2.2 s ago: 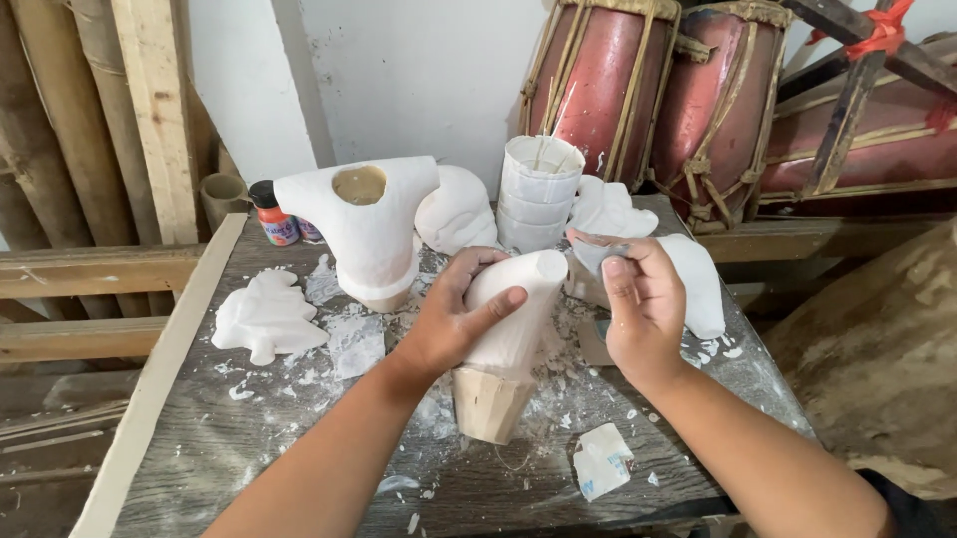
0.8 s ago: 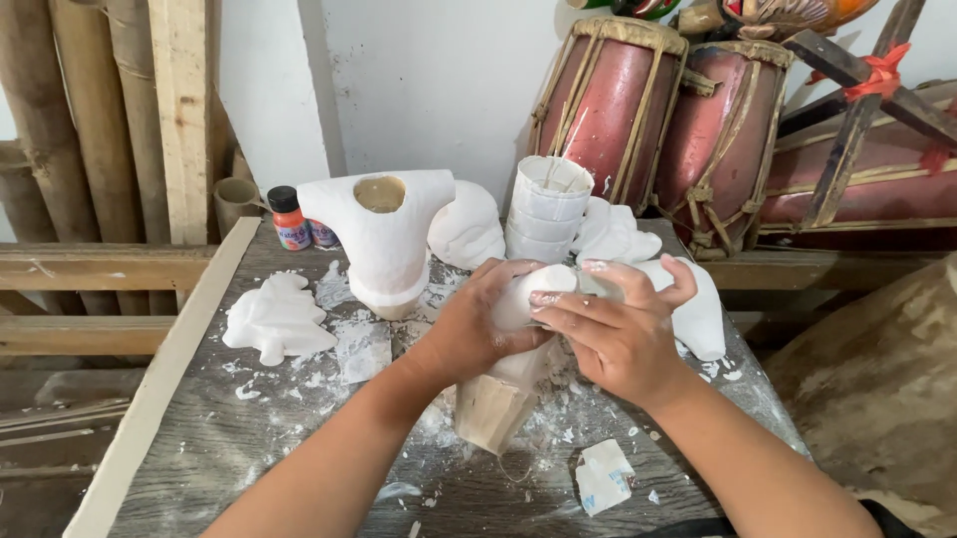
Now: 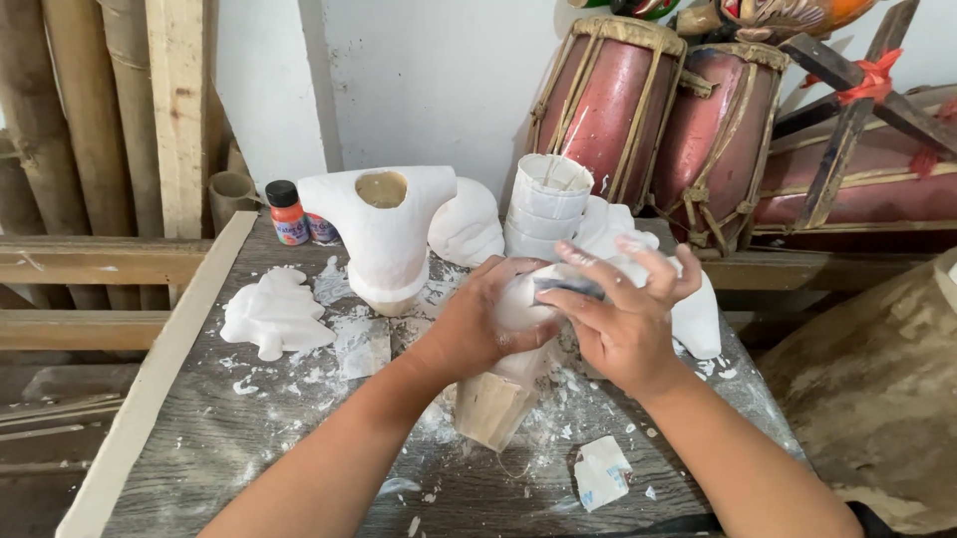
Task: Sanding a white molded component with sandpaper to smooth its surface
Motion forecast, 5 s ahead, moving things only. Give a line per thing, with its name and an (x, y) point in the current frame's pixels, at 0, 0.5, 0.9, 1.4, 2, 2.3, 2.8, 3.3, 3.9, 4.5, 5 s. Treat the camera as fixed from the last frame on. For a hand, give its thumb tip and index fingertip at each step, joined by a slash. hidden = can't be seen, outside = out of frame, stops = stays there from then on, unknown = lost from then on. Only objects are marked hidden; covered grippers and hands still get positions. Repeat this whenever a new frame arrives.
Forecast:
white molded torso piece with faceted wooden base: (508, 356) (508, 356) (508, 356) (512, 356) (508, 355) (511, 356) (511, 354) (513, 354) (512, 353) (527, 345) (492, 343)
small folded gray sandpaper: (565, 287) (562, 281) (547, 281) (562, 273) (553, 280) (556, 279) (556, 280) (610, 266) (589, 260) (586, 274) (606, 262)
left hand: (556, 334)/(546, 267) (555, 328)/(540, 264) (559, 330)/(540, 266) (557, 331)/(539, 267) (558, 332)/(540, 269) (557, 331)/(539, 267) (557, 332)/(544, 269) (556, 328)/(543, 265) (557, 327)/(538, 254) (579, 346)/(530, 267) (528, 304)/(484, 245)
right hand: (555, 293)/(548, 302) (552, 289)/(547, 295) (554, 294)/(533, 290) (577, 278)/(556, 282) (561, 291)/(538, 298) (572, 285)/(546, 291) (565, 298)/(543, 305) (609, 271)/(592, 254) (594, 270)/(597, 268) (590, 284)/(589, 283) (593, 259)/(597, 258)

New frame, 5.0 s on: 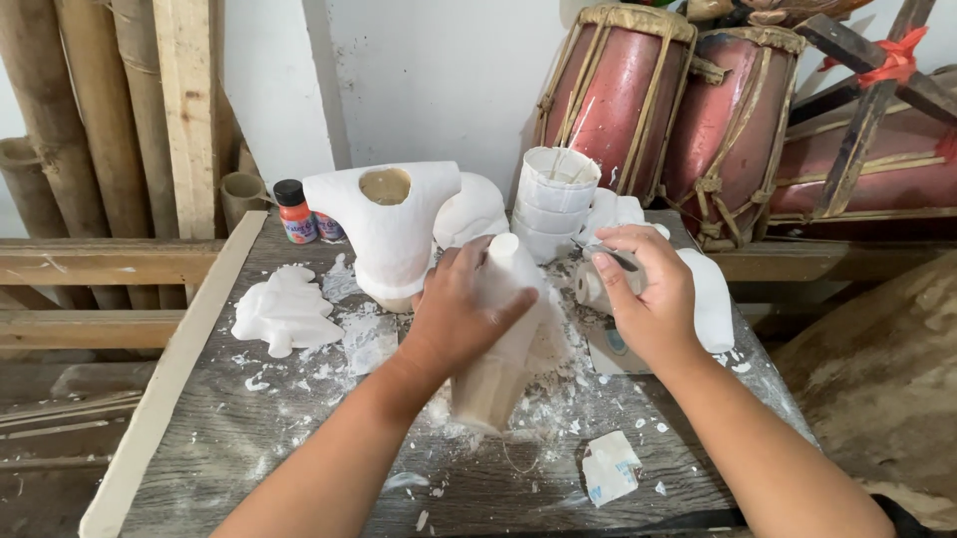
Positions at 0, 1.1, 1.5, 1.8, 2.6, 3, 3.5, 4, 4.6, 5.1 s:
white molded torso piece with faceted wooden base: (498, 338) (545, 363) (525, 349) (529, 349) (516, 342) stops
small folded gray sandpaper: (612, 256) (589, 259) (561, 270) (561, 281) (511, 350) (546, 296) (514, 348) (558, 284) (549, 282) (507, 348)
left hand: (533, 298)/(490, 240) (522, 275)/(535, 254) (506, 258)/(527, 243) (507, 257)/(532, 249) (498, 258)/(520, 251) stops
right hand: (598, 252)/(603, 251) (588, 264)/(588, 262) (561, 286)/(556, 279) (565, 303)/(544, 301) (526, 365)/(502, 367) (567, 310)/(541, 314) (530, 366)/(507, 356) (568, 306)/(553, 287) (568, 300)/(546, 297) (526, 360)/(500, 367)

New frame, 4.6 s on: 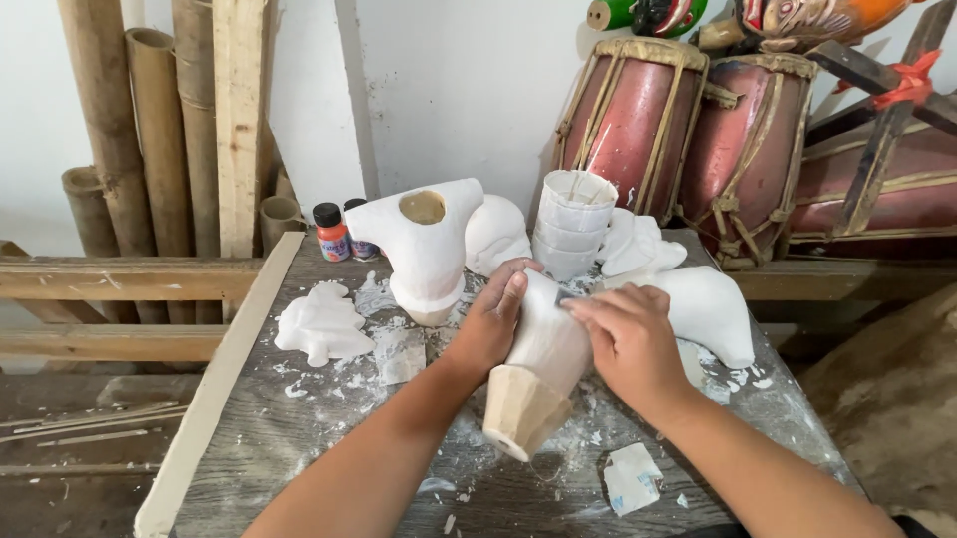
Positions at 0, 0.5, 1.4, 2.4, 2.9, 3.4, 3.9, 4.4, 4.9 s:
small folded gray sandpaper: (568, 296) (529, 358) (577, 294) (564, 304) (544, 329) (572, 302) (552, 325) (552, 335) (586, 299)
left hand: (519, 272)/(541, 264) (519, 271)/(540, 265) (524, 273)/(544, 263) (517, 270)/(539, 262) (518, 272)/(538, 263) (515, 270)/(536, 261) (514, 270)/(534, 262) (540, 288)/(558, 263) (544, 292)/(559, 279)
right hand: (587, 313)/(565, 310) (547, 370)/(522, 376) (586, 308)/(572, 305) (575, 321)/(557, 322) (558, 341)/(536, 341) (583, 321)/(562, 317) (570, 340)/(546, 342) (567, 344)/(544, 344) (590, 307)/(580, 303)

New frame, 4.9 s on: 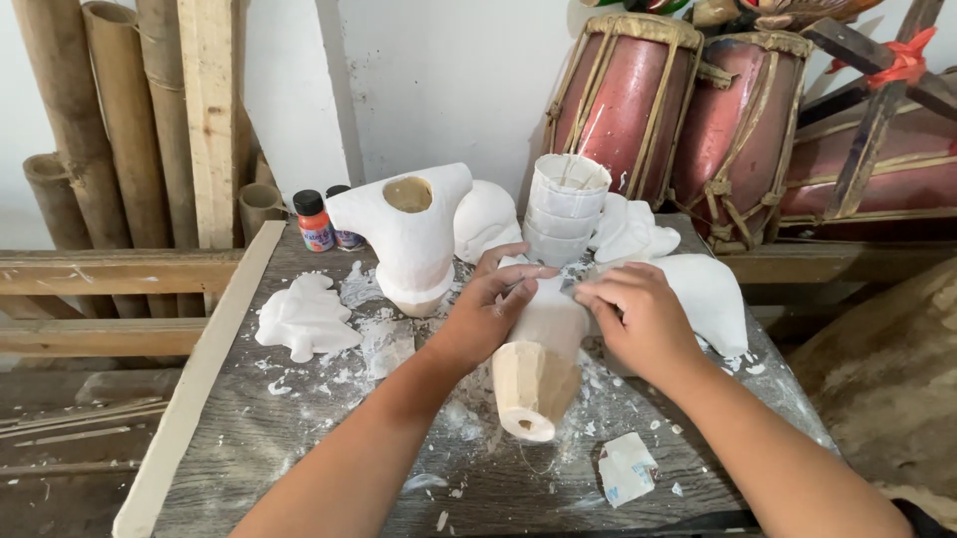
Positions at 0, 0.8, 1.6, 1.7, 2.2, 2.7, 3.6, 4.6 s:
small folded gray sandpaper: (577, 288) (546, 324) (575, 285) (546, 326) (579, 286) (557, 310) (580, 288) (577, 292)
right hand: (582, 297)/(572, 293) (562, 336)/(540, 342) (582, 296)/(573, 292) (557, 335)/(542, 342) (586, 296)/(575, 291) (568, 317)/(553, 318) (577, 293)/(570, 290) (587, 315)/(570, 297)

